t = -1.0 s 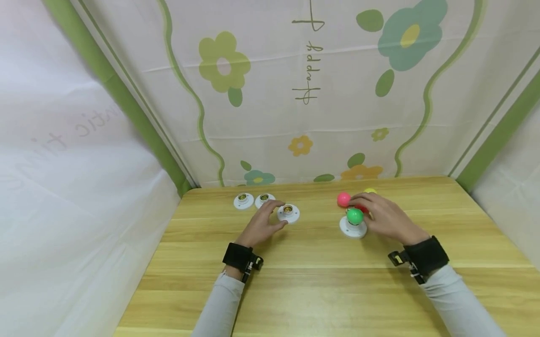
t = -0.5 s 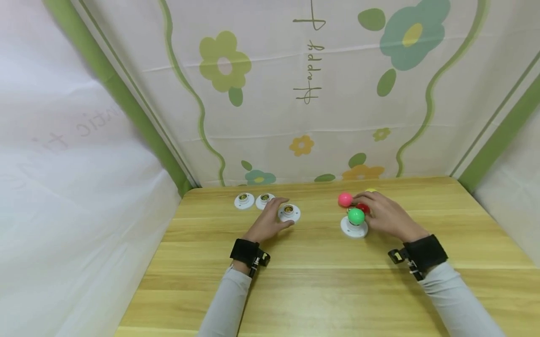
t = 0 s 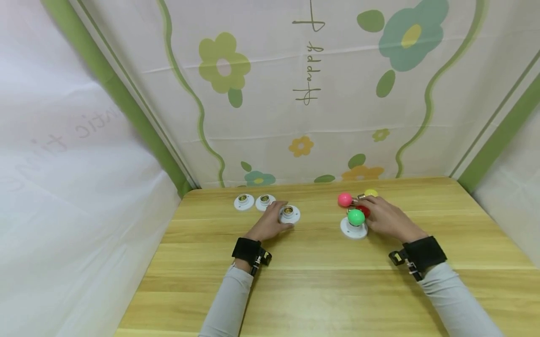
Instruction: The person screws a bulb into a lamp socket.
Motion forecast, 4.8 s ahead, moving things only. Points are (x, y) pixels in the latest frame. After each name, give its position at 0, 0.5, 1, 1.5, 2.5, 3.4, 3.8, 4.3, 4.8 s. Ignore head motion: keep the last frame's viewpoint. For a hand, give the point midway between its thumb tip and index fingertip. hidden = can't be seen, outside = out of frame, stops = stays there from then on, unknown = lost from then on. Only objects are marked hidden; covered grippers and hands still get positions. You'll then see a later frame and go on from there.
white lamp socket: (289, 213) (289, 217) (289, 217) (290, 219) (295, 217) (306, 218) (310, 219) (315, 220) (316, 222)
red light bulb: (364, 211) (364, 211) (363, 209) (361, 203) (356, 195) (337, 200) (330, 203) (325, 204) (323, 207)
left hand: (291, 215) (290, 219) (290, 220) (293, 222) (298, 220) (310, 221) (314, 222) (320, 224) (323, 223)
right hand: (362, 213) (361, 213) (360, 211) (360, 206) (354, 197) (335, 202) (328, 205) (324, 207) (321, 210)

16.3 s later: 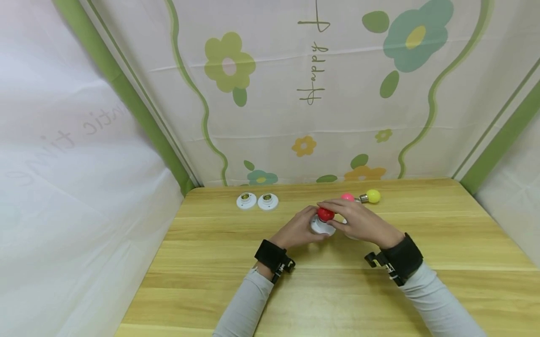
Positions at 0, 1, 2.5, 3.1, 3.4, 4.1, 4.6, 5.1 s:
left hand: (329, 225) (331, 226) (325, 226) (323, 224) (323, 225) (322, 224) (312, 219) (288, 206)
right hand: (324, 216) (324, 217) (324, 219) (326, 221) (327, 222) (326, 223) (335, 211) (353, 199)

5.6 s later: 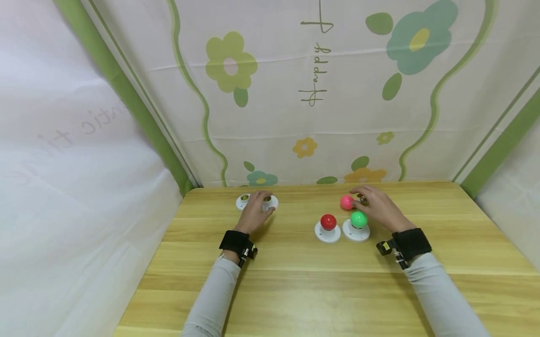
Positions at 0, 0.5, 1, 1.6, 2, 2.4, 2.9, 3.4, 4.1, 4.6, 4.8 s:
white lamp socket: (268, 201) (268, 201) (270, 203) (271, 205) (271, 207) (272, 208) (281, 209) (287, 209) (294, 214) (298, 217) (299, 218)
pink light bulb: (347, 202) (347, 202) (350, 204) (353, 205) (353, 205) (353, 204) (355, 196) (355, 193) (346, 194) (338, 196) (335, 196)
left hand: (273, 202) (272, 201) (272, 204) (273, 207) (273, 208) (276, 211) (284, 211) (290, 212) (298, 217) (302, 221) (303, 222)
right hand: (354, 199) (351, 201) (351, 205) (354, 206) (354, 206) (354, 204) (355, 198) (354, 195) (343, 196) (336, 198) (333, 199)

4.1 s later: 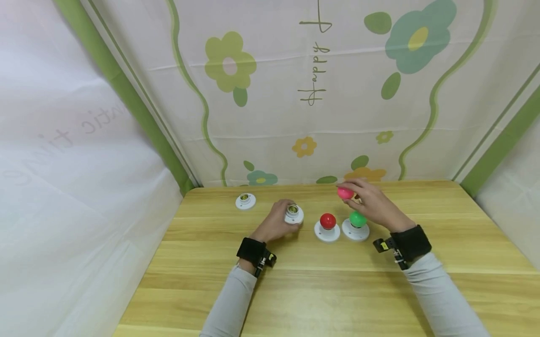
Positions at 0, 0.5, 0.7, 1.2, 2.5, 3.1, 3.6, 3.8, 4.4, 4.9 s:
white lamp socket: (294, 213) (297, 216) (299, 217) (303, 218) (303, 223) stops
pink light bulb: (345, 193) (337, 195) (334, 196) (326, 198) (306, 210) stops
left hand: (298, 216) (301, 220) (303, 221) (308, 222) (313, 219) stops
right hand: (342, 195) (336, 197) (332, 198) (323, 203) (306, 213) stops

